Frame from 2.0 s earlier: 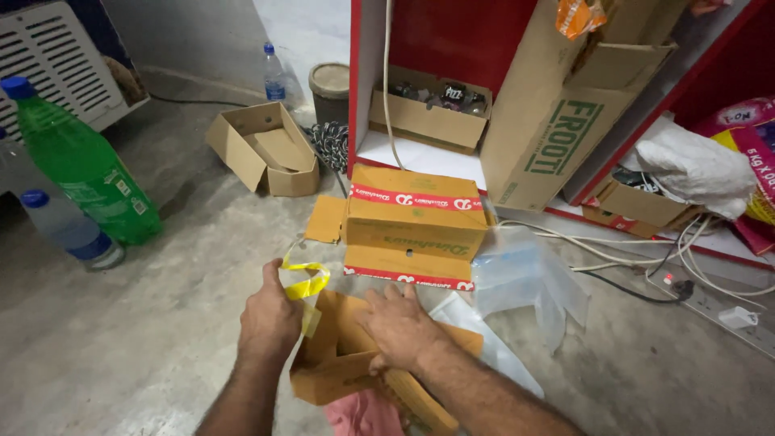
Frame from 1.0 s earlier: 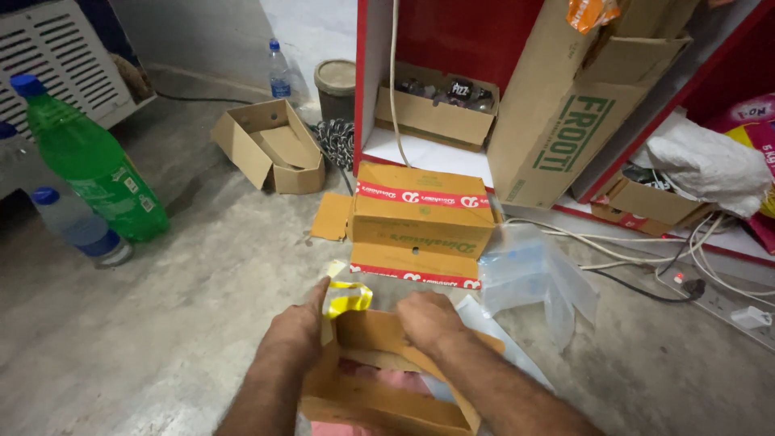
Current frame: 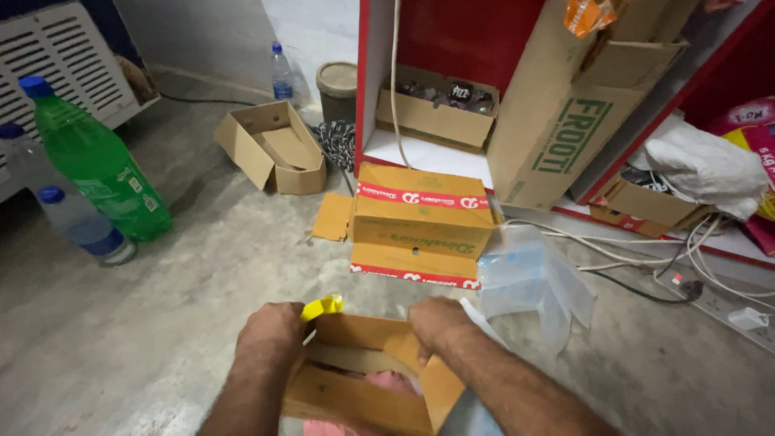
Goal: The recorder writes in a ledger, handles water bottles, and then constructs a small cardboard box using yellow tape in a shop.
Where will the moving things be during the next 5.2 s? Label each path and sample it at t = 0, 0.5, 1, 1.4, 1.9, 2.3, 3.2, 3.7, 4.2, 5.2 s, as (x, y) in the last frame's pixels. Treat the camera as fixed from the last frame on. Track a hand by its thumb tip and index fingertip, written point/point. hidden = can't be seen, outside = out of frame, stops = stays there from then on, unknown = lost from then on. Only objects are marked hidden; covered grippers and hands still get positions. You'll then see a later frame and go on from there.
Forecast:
brown Dinshaw's cardboard box with yellow tape: (367, 377) (369, 362) (371, 367) (362, 371) (369, 359) (381, 348) (355, 350) (350, 338) (391, 340) (415, 346)
left hand: (305, 329)/(301, 325) (321, 367)/(311, 317) (299, 340)/(308, 307) (291, 341)/(296, 320) (312, 314)/(314, 305) (327, 317)/(312, 317) (300, 326)/(310, 304) (294, 318)/(299, 294) (322, 318)/(323, 304) (323, 358)/(323, 331)
right hand: (432, 354)/(429, 337) (430, 320)/(431, 318) (404, 316)/(388, 298) (366, 426)/(348, 344) (345, 351)/(366, 325) (349, 330)/(354, 312) (429, 386)/(411, 330) (422, 338)/(418, 307) (370, 331)/(387, 292) (368, 343)/(360, 275)

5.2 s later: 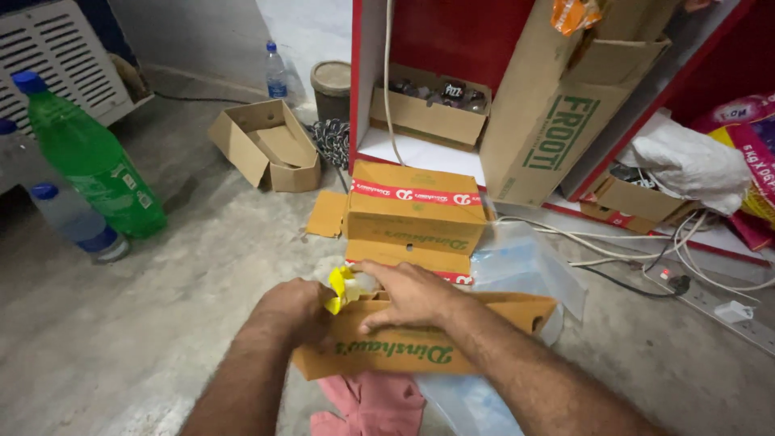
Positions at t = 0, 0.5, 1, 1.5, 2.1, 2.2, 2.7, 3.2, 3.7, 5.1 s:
brown Dinshaw's cardboard box with yellow tape: (409, 337) (407, 339) (403, 346) (419, 336) (410, 326) (406, 327) (393, 320) (392, 320) (391, 327) (387, 320)
left hand: (318, 350)/(318, 323) (329, 316)/(324, 295) (345, 324)/(328, 283) (371, 311)/(362, 297) (360, 287)/(348, 285) (357, 286)/(349, 286) (347, 284)/(325, 290) (343, 282)/(319, 292) (344, 284)/(330, 286) (295, 221)/(292, 254)
right hand: (363, 334)/(355, 267) (375, 329)/(369, 291) (381, 331)/(381, 303) (391, 316)/(395, 304) (383, 270)/(387, 271) (382, 267)/(388, 267) (367, 299)/(375, 283) (373, 283)/(380, 279) (352, 296)/(359, 291) (338, 277)/(355, 257)

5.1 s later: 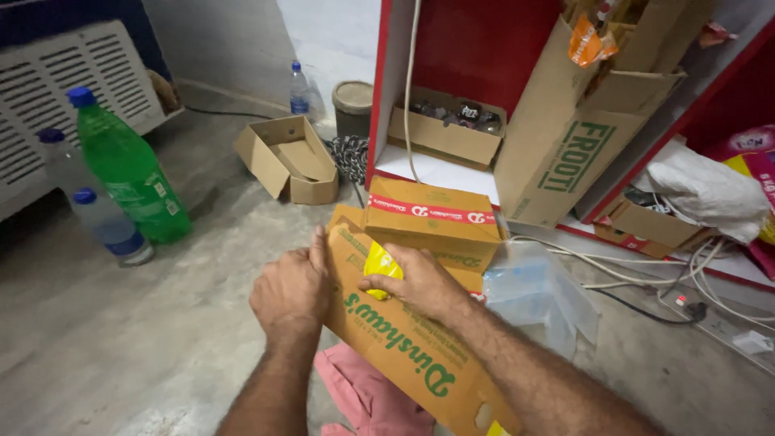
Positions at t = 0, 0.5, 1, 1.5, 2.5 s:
brown Dinshaw's cardboard box with yellow tape: (406, 329) (408, 325) (390, 295) (377, 264) (307, 192)
left hand: (323, 231)/(317, 262) (319, 222)/(312, 242) (344, 226)/(343, 229) (341, 211)/(336, 212) (304, 213)/(291, 235)
right hand: (361, 285)/(377, 267) (363, 265)/(388, 258) (376, 230)/(401, 234) (392, 230)/(416, 235) (371, 246)/(406, 238)

